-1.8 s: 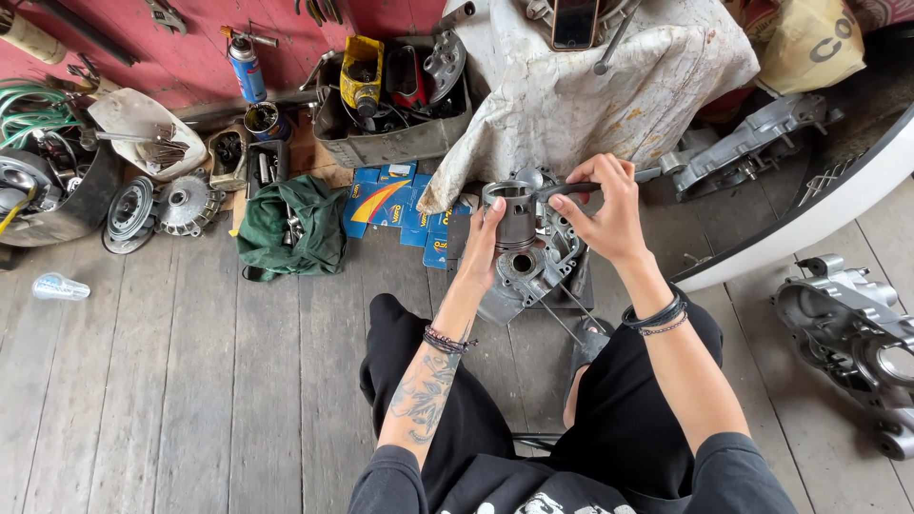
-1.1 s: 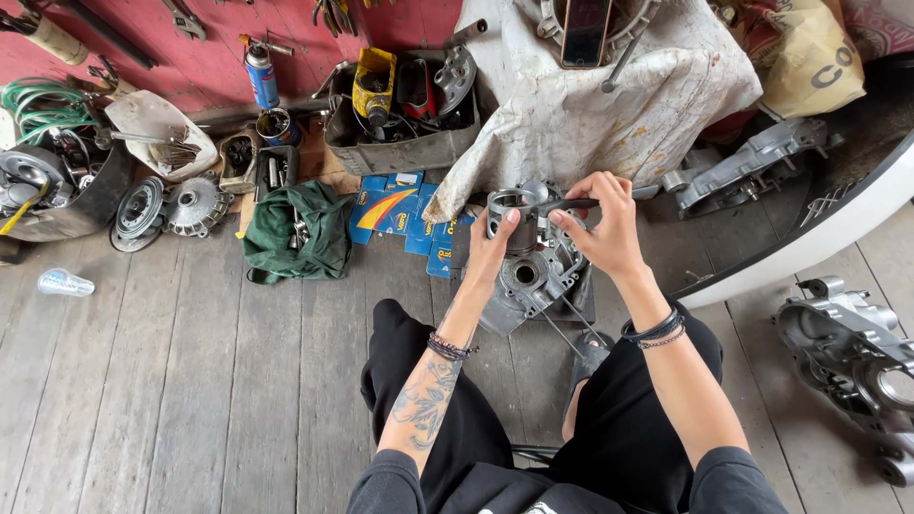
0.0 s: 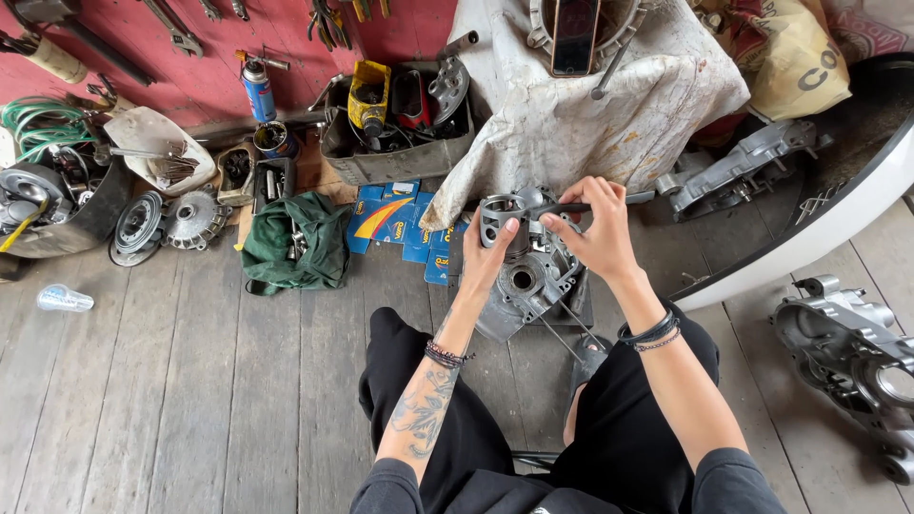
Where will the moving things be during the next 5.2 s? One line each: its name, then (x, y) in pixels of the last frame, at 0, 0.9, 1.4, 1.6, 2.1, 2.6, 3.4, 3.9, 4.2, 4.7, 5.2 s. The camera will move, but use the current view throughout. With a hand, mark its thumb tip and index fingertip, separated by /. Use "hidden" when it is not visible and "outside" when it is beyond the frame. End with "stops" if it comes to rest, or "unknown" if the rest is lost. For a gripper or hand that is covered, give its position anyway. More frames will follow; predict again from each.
flat metal file with dark abrasive wrap: (581, 206) (581, 213) (577, 214) (575, 212) (578, 213) (582, 209) (568, 220) (560, 232) (570, 222) (565, 232) (557, 233)
left hand: (520, 219)/(511, 206) (531, 217)/(523, 204) (497, 211)/(478, 215) (502, 221)/(500, 213) (515, 217)/(504, 211) (513, 214)/(511, 212) (491, 208)/(481, 219) (492, 208)/(479, 220) (488, 212)/(478, 225) (494, 208)/(513, 223) (479, 210)/(482, 221)
right hand: (540, 218)/(563, 205) (534, 230)/(559, 213) (535, 228)/(556, 215) (535, 224)/(558, 211) (534, 226)/(558, 214) (536, 225)/(560, 211) (530, 236)/(549, 224) (521, 258)/(539, 237) (530, 246)/(548, 227) (530, 257)/(546, 237) (520, 256)/(534, 238)

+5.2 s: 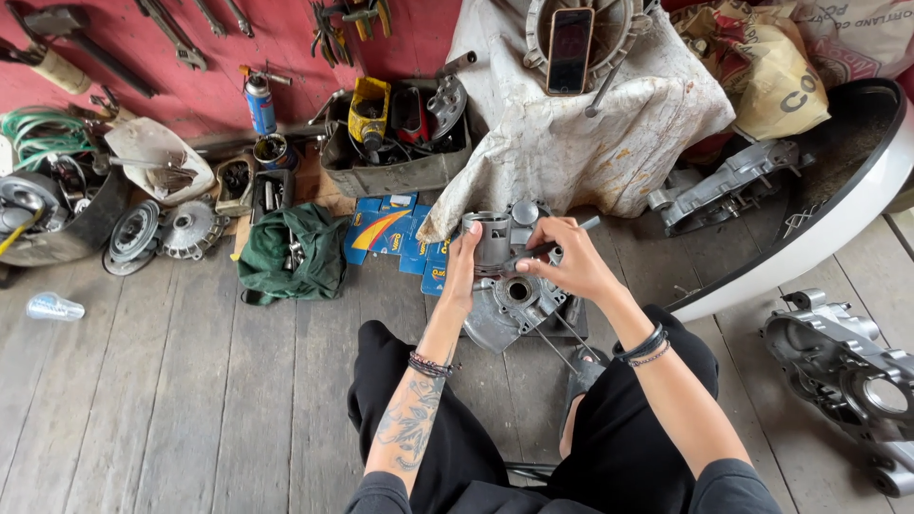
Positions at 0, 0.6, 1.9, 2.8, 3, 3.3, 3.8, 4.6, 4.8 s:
metal engine piston: (491, 244) (477, 252) (489, 227) (475, 233) (487, 243) (473, 231) (480, 243) (472, 241) (480, 244)
flat metal file with dark abrasive wrap: (553, 246) (541, 252) (530, 224) (519, 278) (538, 259) (513, 248) (515, 234) (510, 250) (521, 237)
left hand: (476, 223)/(478, 234) (462, 225)/(487, 239) (474, 192)/(496, 203) (462, 196)/(468, 209) (477, 207)/(492, 215) (462, 197)/(486, 206) (470, 203)/(494, 219) (456, 204)/(487, 222) (470, 208)/(493, 226)
right hand: (516, 267)/(530, 250) (518, 255)/(526, 245) (527, 219)/(536, 227) (504, 243)/(518, 253) (526, 219)/(533, 237) (502, 245)/(510, 242) (516, 235)/(524, 233) (509, 255)/(512, 248) (518, 240)/(521, 235)

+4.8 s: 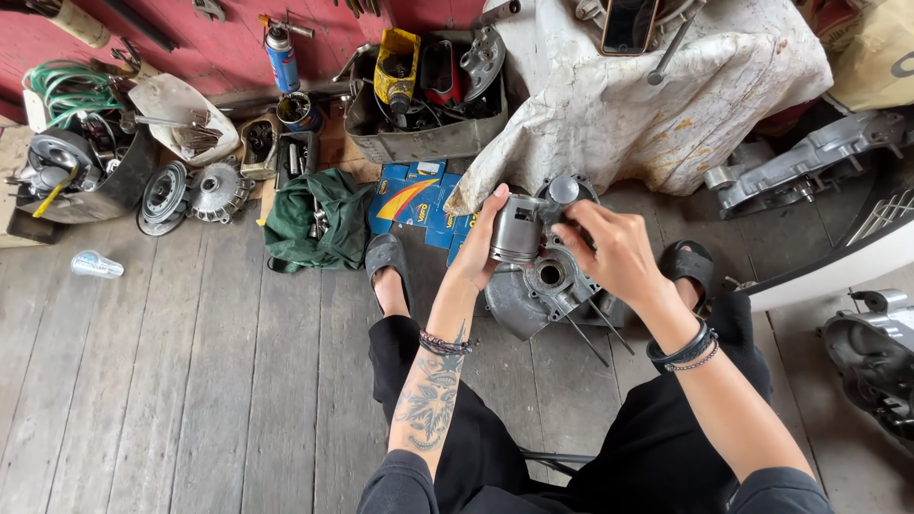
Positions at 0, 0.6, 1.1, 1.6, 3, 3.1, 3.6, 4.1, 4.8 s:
metal engine piston: (517, 230) (517, 223) (517, 227) (521, 231) (528, 232) (528, 228) (526, 222) (525, 218) (523, 211)
flat metal file with dark abrasive wrap: (564, 224) (552, 243) (550, 246) (562, 238) (573, 228) (562, 243) (566, 236) (558, 249) (567, 227)
left hand: (509, 190)/(533, 208) (505, 183)/(527, 202) (503, 185)/(527, 205) (513, 190)/(533, 210) (529, 186)/(533, 205) (524, 183)/(531, 199) (539, 171)/(511, 179) (531, 169)/(505, 181) (509, 185)/(497, 194)
right hand: (560, 228)/(564, 222) (548, 247)/(554, 244) (546, 255)/(553, 251) (558, 244)/(565, 238) (567, 233)/(574, 229) (556, 245)/(561, 244) (556, 238)/(562, 232) (546, 251)/(553, 248) (561, 231)/(571, 232)

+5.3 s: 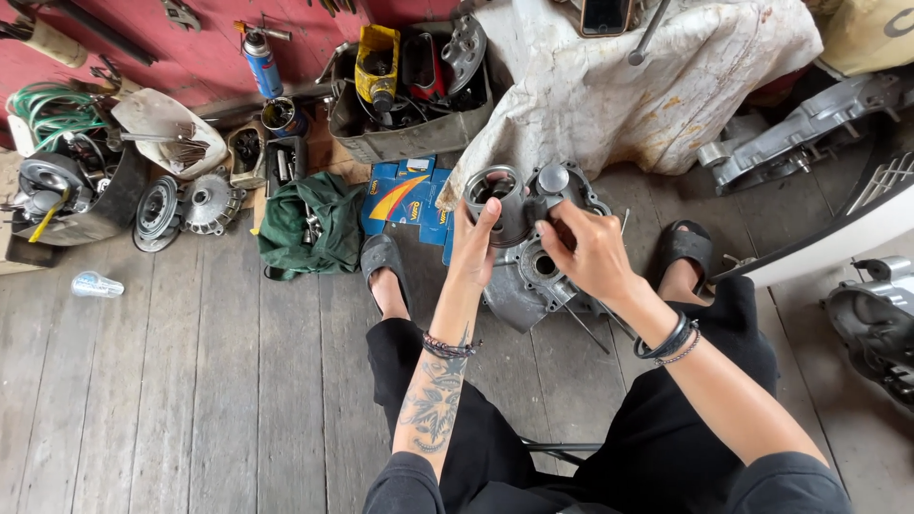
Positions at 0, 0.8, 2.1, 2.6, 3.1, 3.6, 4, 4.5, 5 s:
flat metal file with dark abrasive wrap: (551, 223) (540, 235) (551, 222) (551, 227) (558, 223) (553, 235) (551, 245) (557, 228) (549, 239)
left hand: (503, 196)/(501, 176) (499, 199)/(498, 177) (488, 195)/(478, 176) (488, 201)/(480, 177) (491, 202)/(487, 174) (492, 206)/(509, 188) (501, 197)/(508, 173) (505, 197)/(507, 175) (499, 195)/(501, 170)
right hand: (543, 225)/(552, 227) (526, 230)/(535, 236) (537, 223)/(552, 227) (533, 227)/(548, 232) (543, 222)/(557, 229) (539, 236)/(551, 242) (535, 239)/(547, 246) (544, 226)/(557, 230) (536, 237)/(547, 241)

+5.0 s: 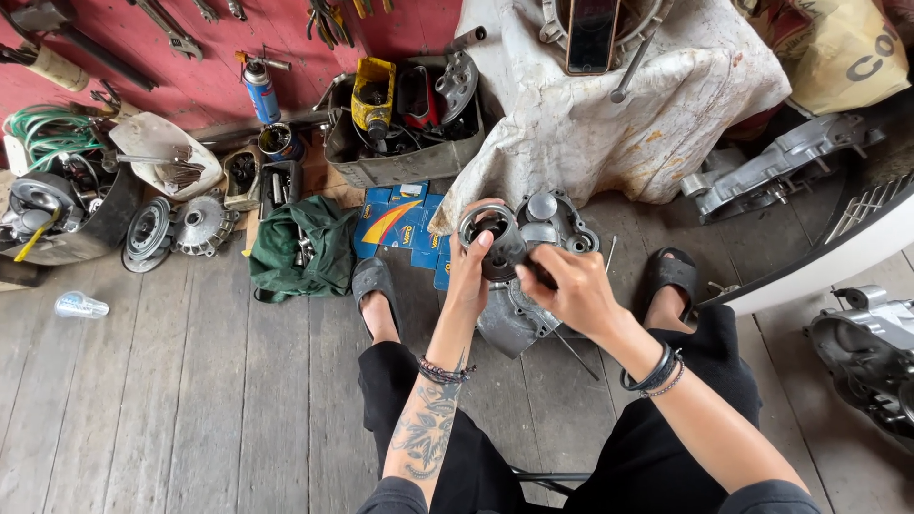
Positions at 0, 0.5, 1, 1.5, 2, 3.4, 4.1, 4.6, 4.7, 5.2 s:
flat metal file with dark abrasive wrap: (536, 268) (541, 265) (544, 259) (537, 273) (541, 269) (543, 272) (544, 268) (548, 267) (552, 266) (561, 260)
left hand: (488, 224)/(490, 200) (485, 231)/(510, 207) (499, 233)/(509, 213) (500, 224)/(515, 214) (491, 230)/(516, 213) (482, 230)/(512, 213) (484, 227)/(510, 212) (501, 230)/(517, 217) stops
right hand: (522, 266)/(534, 269) (526, 262)/(541, 266) (529, 257)/(543, 262) (519, 272)/(534, 275) (526, 268)/(538, 274) (529, 273)/(542, 276) (528, 268)/(542, 272) (530, 264)/(544, 272) (534, 263)/(547, 271) (546, 254)/(559, 265)

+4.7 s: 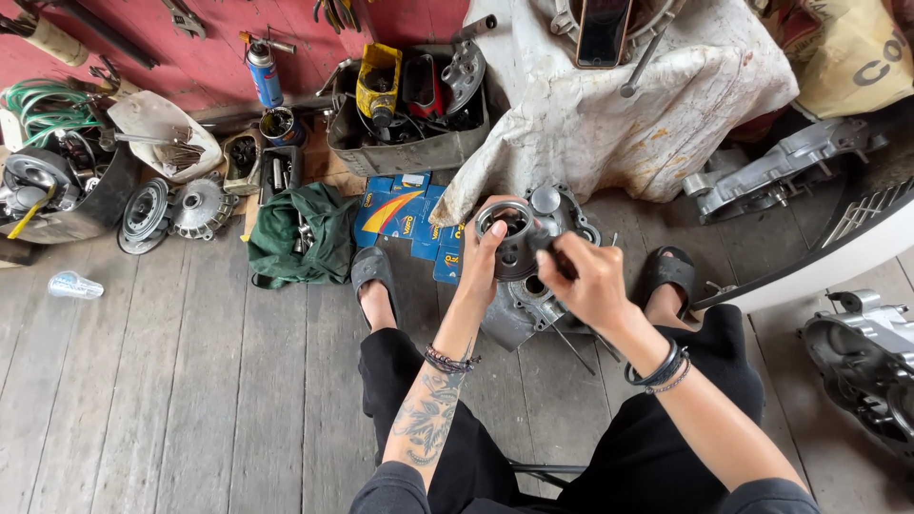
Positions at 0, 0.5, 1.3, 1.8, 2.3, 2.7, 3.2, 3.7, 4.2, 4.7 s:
metal engine piston: (508, 238) (513, 241) (509, 236) (524, 223) (505, 231) (503, 230) (504, 229) (506, 226) (520, 231) (513, 231)
flat metal file with dark abrasive wrap: (558, 257) (568, 251) (553, 266) (581, 239) (555, 267) (556, 264) (564, 252) (556, 259) (572, 248) (557, 262)
left hand: (513, 216)/(530, 209) (516, 220)/(526, 213) (517, 217)/(524, 211) (523, 231)/(521, 182) (533, 239)/(519, 195) (531, 233)/(516, 191) (528, 230)/(513, 190) (521, 221)/(507, 185) (528, 225)/(524, 186) (526, 230)/(514, 190)
right hand: (541, 253)/(554, 262) (553, 244)/(566, 256) (536, 264)/(551, 270) (567, 231)/(579, 248) (539, 263)/(553, 272) (537, 260)/(552, 268) (546, 246)/(561, 255) (535, 258)/(549, 265) (557, 242)/(568, 252) (541, 256)/(554, 266)

